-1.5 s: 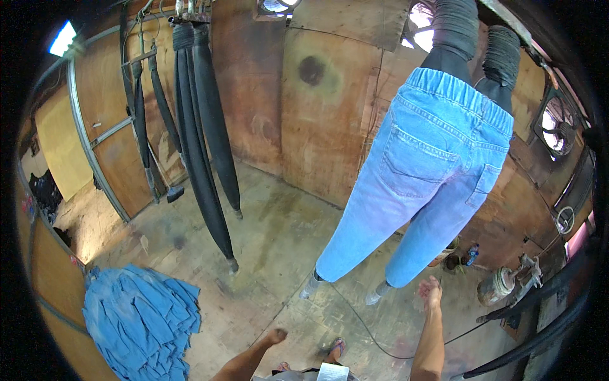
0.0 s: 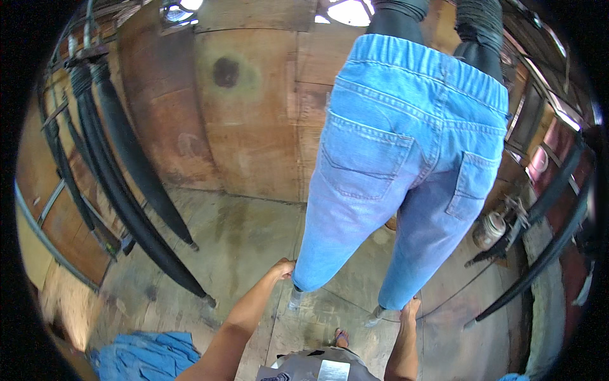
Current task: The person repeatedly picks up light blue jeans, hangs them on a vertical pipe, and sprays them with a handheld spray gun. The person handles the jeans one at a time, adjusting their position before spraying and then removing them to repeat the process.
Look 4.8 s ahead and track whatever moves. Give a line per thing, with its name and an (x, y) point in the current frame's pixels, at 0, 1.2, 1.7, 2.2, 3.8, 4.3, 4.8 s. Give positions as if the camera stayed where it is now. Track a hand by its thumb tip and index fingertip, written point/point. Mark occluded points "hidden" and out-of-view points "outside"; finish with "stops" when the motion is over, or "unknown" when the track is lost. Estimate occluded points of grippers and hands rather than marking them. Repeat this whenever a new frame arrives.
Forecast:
light blue jeans with purple tint: (409, 167) (356, 166) (360, 187) (366, 180) outside (138, 378) outside
left hand: (301, 260)/(296, 271) (287, 279)/(288, 283) (297, 254)/(302, 258) (291, 258)/(296, 263) outside unknown
right hand: (407, 290)/(405, 296) (386, 279)/(381, 281) (375, 255)/(372, 259) (366, 258)/(367, 257) (320, 370)/(328, 370) outside (377, 370)/(378, 371)

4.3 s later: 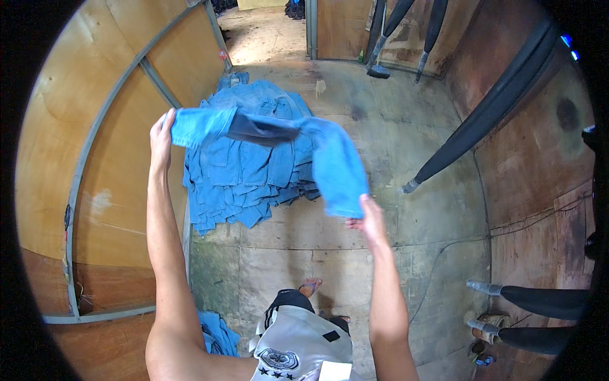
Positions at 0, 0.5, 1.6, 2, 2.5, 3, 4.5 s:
light blue jeans with purple tint: (285, 133) (250, 136) stops
light blue jeans: hidden hidden outside outside outside outside (381, 329)
left hand: (173, 117)/(183, 116) (275, 293)/(274, 289) (306, 376)/(304, 373) (305, 350)/(303, 344) (307, 378)/(306, 374) outside (372, 326)/(365, 318)
right hand: (363, 202)/(353, 204) (373, 359)/(370, 359) outside outside outside outside (383, 362)/(383, 358)

